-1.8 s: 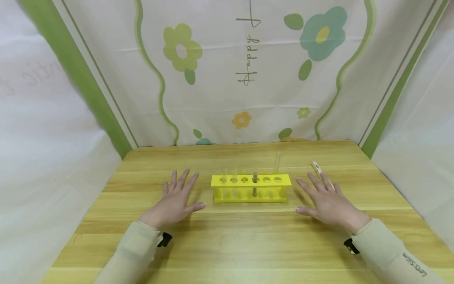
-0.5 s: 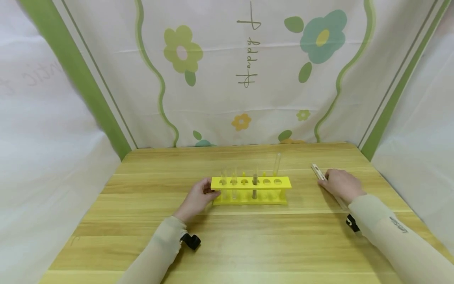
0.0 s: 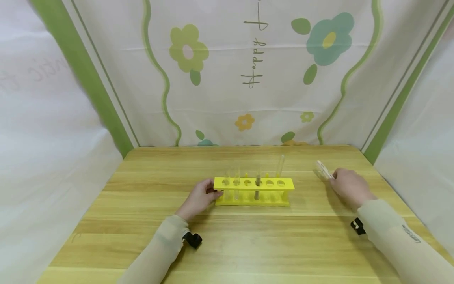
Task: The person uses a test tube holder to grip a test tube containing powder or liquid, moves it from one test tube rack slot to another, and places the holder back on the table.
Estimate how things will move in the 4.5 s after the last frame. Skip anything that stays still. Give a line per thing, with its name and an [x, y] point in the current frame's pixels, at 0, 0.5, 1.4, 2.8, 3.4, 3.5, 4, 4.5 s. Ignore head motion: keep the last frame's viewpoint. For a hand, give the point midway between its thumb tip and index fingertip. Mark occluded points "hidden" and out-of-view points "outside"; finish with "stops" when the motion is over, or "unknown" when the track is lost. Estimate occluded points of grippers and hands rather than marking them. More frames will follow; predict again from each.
wooden test tube holder: [328, 173] [326, 145] [276, 161] [268, 177] [268, 181] [268, 181] [268, 178] [273, 164]
test tube with brown powder: [258, 183] [258, 183] [258, 183] [258, 183] [258, 182] [258, 182] [258, 179] [262, 166]
right hand: [334, 182] [333, 153] [286, 163] [280, 179] [278, 185] [278, 186] [278, 182] [284, 166]

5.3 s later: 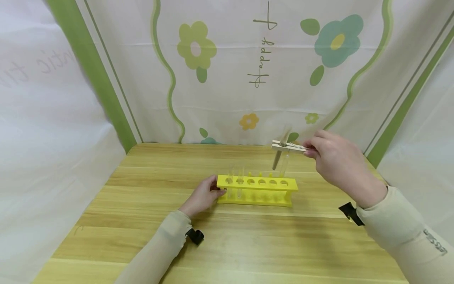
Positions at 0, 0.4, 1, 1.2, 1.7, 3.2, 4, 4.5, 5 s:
wooden test tube holder: [294, 147] [293, 154] [290, 162] [290, 165] [288, 169] [282, 180] [283, 180] [284, 177] [286, 170]
test tube with brown powder: [281, 149] [281, 154] [279, 162] [278, 164] [277, 167] [272, 181] stops
right hand: [307, 152] [306, 158] [302, 165] [301, 168] [299, 173] [293, 184] [294, 184] [295, 180] [298, 173]

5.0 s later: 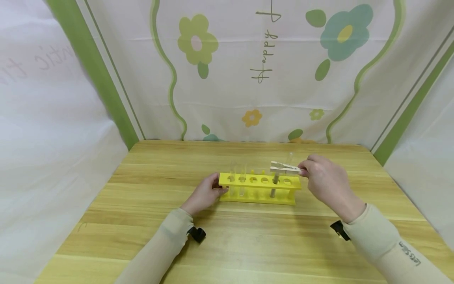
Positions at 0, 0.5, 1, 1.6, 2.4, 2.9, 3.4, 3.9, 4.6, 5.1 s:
wooden test tube holder: [290, 169] [294, 159] [308, 144] [330, 140] [339, 155] [342, 164] [335, 172] [331, 172] stops
right hand: [302, 171] [307, 161] [321, 151] [338, 152] [346, 166] [348, 175] [341, 186] [337, 183] [333, 183] [333, 183]

